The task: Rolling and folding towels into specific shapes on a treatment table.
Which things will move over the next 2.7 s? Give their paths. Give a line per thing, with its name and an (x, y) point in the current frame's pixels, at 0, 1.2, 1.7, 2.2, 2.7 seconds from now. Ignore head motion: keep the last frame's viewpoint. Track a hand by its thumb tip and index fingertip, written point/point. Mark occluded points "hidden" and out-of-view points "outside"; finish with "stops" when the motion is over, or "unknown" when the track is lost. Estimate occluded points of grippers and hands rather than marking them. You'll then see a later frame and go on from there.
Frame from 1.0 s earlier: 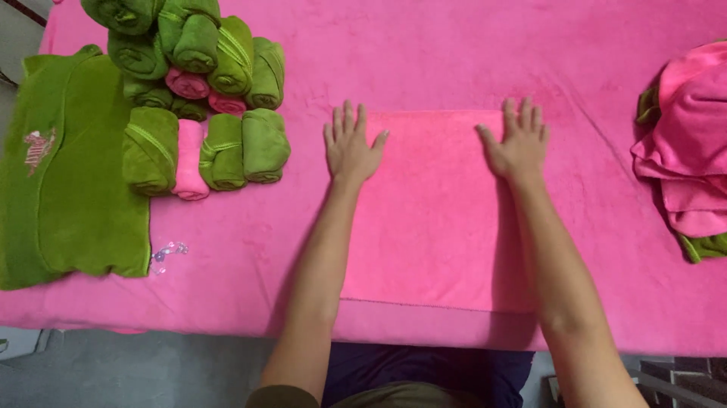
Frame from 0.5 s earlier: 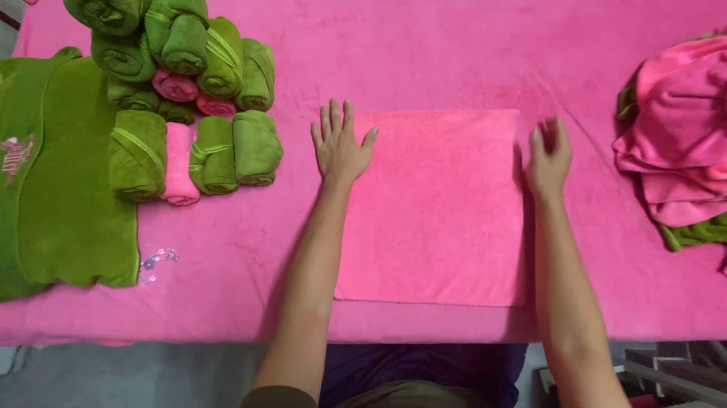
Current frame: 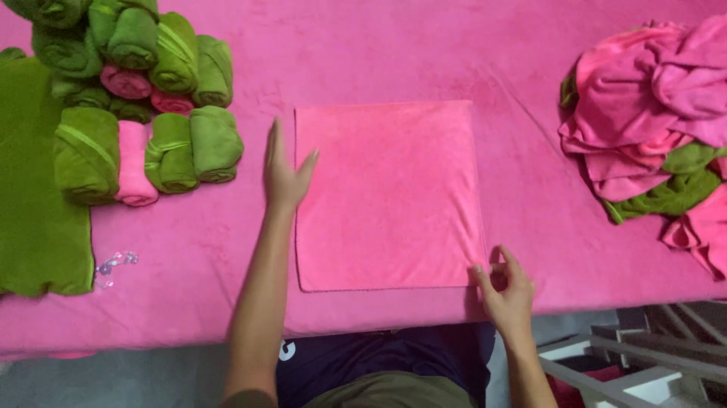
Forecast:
pink square towel: (389, 195) (356, 170) (358, 169) (358, 165) (358, 160)
left hand: (317, 156)/(278, 123) (313, 287)/(302, 293) (300, 285)/(299, 290) (300, 283)/(296, 292) (295, 282)/(292, 286)
right hand: (475, 267)/(499, 245) (334, 104)/(338, 100) (308, 116)/(303, 112) (308, 121)/(302, 113) (279, 151)/(287, 117)

